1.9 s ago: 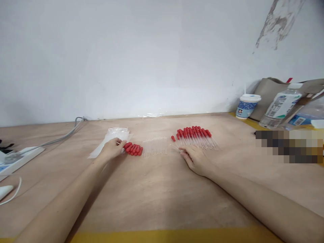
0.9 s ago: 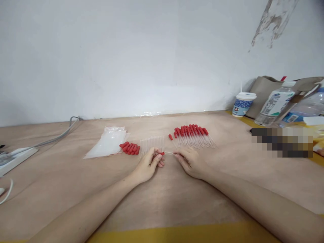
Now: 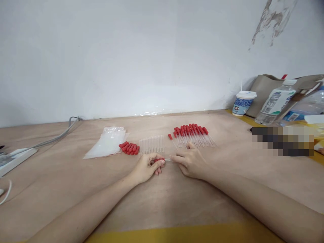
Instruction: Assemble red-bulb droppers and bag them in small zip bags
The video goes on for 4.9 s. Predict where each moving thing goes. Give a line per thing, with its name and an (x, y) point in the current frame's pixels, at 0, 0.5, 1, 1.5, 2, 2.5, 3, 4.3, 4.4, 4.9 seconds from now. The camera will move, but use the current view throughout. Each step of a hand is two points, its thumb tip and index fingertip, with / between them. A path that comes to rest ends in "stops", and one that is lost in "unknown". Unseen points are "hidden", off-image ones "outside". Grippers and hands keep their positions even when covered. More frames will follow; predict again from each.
red rubber bulb: (159, 160) (159, 160) (159, 160) (159, 159) (179, 125) hidden hidden hidden hidden hidden
clear glass dropper tube: (170, 159) (170, 159) (170, 160) (170, 159) (183, 133) hidden hidden hidden hidden hidden
clear glass dropper tube: hidden hidden hidden hidden hidden hidden hidden (166, 135) (171, 140) (178, 148)
left hand: (166, 162)/(166, 163) (163, 161)/(166, 161) (165, 163)/(165, 162) (164, 162)/(165, 159) (163, 163)/(164, 159) (162, 163)/(164, 161) (162, 164)/(165, 161) (126, 144)/(122, 146) stops
right hand: (176, 159)/(175, 162) (176, 159)/(175, 161) (173, 159)/(173, 162) (171, 158)/(174, 165) (183, 134)/(187, 140) (178, 135)/(182, 140) (174, 138)/(174, 138) (168, 139)/(169, 142) (172, 142)/(173, 144) (182, 151)/(178, 149)

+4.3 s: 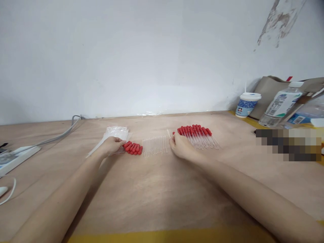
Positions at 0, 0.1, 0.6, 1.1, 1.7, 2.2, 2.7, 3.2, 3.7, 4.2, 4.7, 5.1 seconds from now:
red rubber bulb: (125, 144) (126, 144) (126, 141) (153, 142) (164, 157) (166, 164) (165, 163) (164, 163) (164, 163) (175, 130) (176, 131) hidden
clear glass dropper tube: (170, 136) (175, 140) (182, 148) (180, 151) (176, 158) (176, 163) (177, 161) (175, 163) (175, 163) (179, 138) hidden hidden
left hand: (129, 143)/(125, 145) (129, 143)/(125, 145) (128, 143)/(125, 144) (151, 145)/(150, 143) (168, 161)/(168, 159) (169, 165)/(171, 167) (169, 165)/(171, 162) (169, 167)/(171, 163) (167, 164)/(171, 159) (165, 163)/(167, 162) stops
right hand: (172, 140)/(173, 142) (176, 142)/(177, 144) (186, 152)/(182, 150) (185, 154)/(182, 155) (181, 162)/(178, 162) (181, 163)/(180, 167) (184, 161)/(182, 163) (178, 162)/(177, 166) (179, 164)/(181, 168) (181, 138)/(183, 144) (176, 137)/(179, 141) (175, 147)/(177, 148)

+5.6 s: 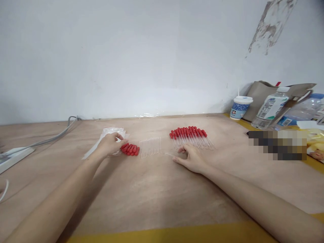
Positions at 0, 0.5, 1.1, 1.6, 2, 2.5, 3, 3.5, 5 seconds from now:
red rubber bulb: (123, 146) (124, 146) (159, 165) (160, 158) (160, 160) stops
clear glass dropper tube: (172, 155) (172, 156) (181, 149) (171, 158) (170, 160) (170, 162) (172, 163) (172, 160) (170, 164)
left hand: (129, 140)/(123, 141) (126, 143)/(120, 146) (162, 167)/(160, 161) (162, 159)/(161, 159) (164, 162)/(164, 163) (164, 164)/(166, 165) (164, 165)/(166, 165) (164, 163)/(165, 163) (164, 165)/(164, 157)
right hand: (176, 158)/(180, 153) (176, 158)/(179, 157) (184, 152)/(184, 154) (177, 161)/(175, 162) (175, 162)/(174, 165) (176, 161)/(175, 165) (178, 162)/(177, 165) (176, 160)/(177, 167) (174, 165)/(175, 169)

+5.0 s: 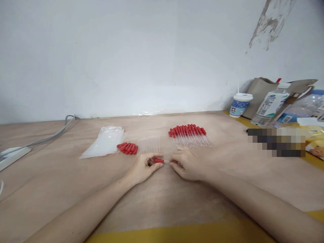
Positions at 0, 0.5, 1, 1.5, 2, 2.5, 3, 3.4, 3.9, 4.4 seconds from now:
red rubber bulb: (158, 161) (172, 128) (172, 128) hidden hidden hidden hidden hidden hidden hidden
clear glass dropper tube: (169, 162) (175, 136) hidden hidden hidden hidden hidden hidden hidden hidden
red rubber bulb: hidden hidden hidden hidden (120, 146) (123, 139) (124, 144) (126, 142) (159, 162) (157, 155)
clear glass dropper tube: hidden hidden hidden hidden hidden (177, 146) (175, 150) (175, 150) (174, 153) (169, 156)
assembled red-bulb dropper: (172, 138) (172, 138) (171, 136) (168, 137) (165, 139) (162, 140) stops
left hand: (163, 164)/(163, 156) (162, 165)/(164, 163) (163, 166)/(164, 163) (162, 166)/(165, 164) (162, 166)/(164, 165) (133, 138)/(130, 140) (133, 153)/(131, 147) (131, 139)/(129, 141) (160, 164)/(162, 159) (159, 158)/(161, 157)
right hand: (173, 163)/(174, 167) (175, 135)/(178, 140) (170, 134)/(173, 137) (162, 139)/(164, 139) (166, 140)/(168, 140) (181, 148)/(178, 146) (180, 151)/(175, 151) (180, 152)/(175, 151) (178, 154)/(174, 154) (175, 159)/(170, 158)

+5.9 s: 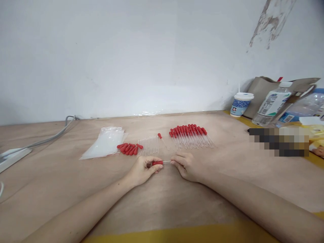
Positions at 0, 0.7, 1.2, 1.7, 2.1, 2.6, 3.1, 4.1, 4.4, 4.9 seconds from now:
red rubber bulb: (157, 163) (171, 137) (174, 129) hidden hidden hidden hidden hidden hidden hidden
clear glass dropper tube: (169, 162) (178, 144) hidden hidden hidden hidden hidden hidden hidden hidden
red rubber bulb: (140, 146) (140, 146) (140, 146) (140, 146) (140, 146) (140, 146) (140, 146) (140, 147) (141, 147) (149, 146)
clear glass dropper tube: hidden hidden hidden hidden hidden hidden (157, 144) (158, 146) (158, 144) (174, 146)
assembled red-bulb dropper: (162, 140) (162, 140) (162, 140) (162, 139) (178, 131) hidden hidden hidden hidden hidden
left hand: (164, 166)/(164, 166) (161, 163)/(163, 153) (160, 164)/(163, 160) (160, 164)/(163, 162) (160, 165)/(163, 162) (161, 164)/(164, 162) (161, 165)/(164, 162) (147, 149)/(148, 150) (138, 145)/(144, 145) (151, 149)/(151, 143)
right hand: (173, 162)/(171, 165) (180, 146)/(183, 152) (175, 135)/(177, 137) (162, 139)/(166, 141) (176, 134)/(179, 137) (189, 132)/(194, 135) (172, 138)/(176, 138) (158, 143)/(161, 142) (156, 144)/(160, 143) (176, 149)/(172, 146)

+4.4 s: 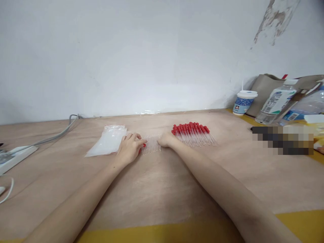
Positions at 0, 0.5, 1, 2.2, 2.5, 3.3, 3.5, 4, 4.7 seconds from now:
red rubber bulb: (144, 145) (152, 144) (160, 154) (161, 159) (161, 160) (160, 161) (160, 162) (163, 159) (175, 130)
clear glass dropper tube: (160, 142) (177, 143) (172, 154) (172, 159) (173, 160) (171, 161) (172, 161) (175, 162) (179, 138)
left hand: (141, 143)/(147, 143) (154, 146)/(154, 141) (161, 156)/(157, 157) (165, 161)/(166, 160) (165, 163)/(166, 162) (165, 164)/(166, 161) (166, 165)/(167, 161) (162, 161)/(166, 155) (161, 162)/(167, 157)
right hand: (159, 142)/(162, 141) (179, 147)/(175, 144) (178, 156)/(175, 155) (177, 159)/(177, 162) (175, 159)/(181, 166) (174, 160)/(174, 164) (172, 161)/(174, 166) (178, 162)/(180, 168) (179, 133)/(182, 137)

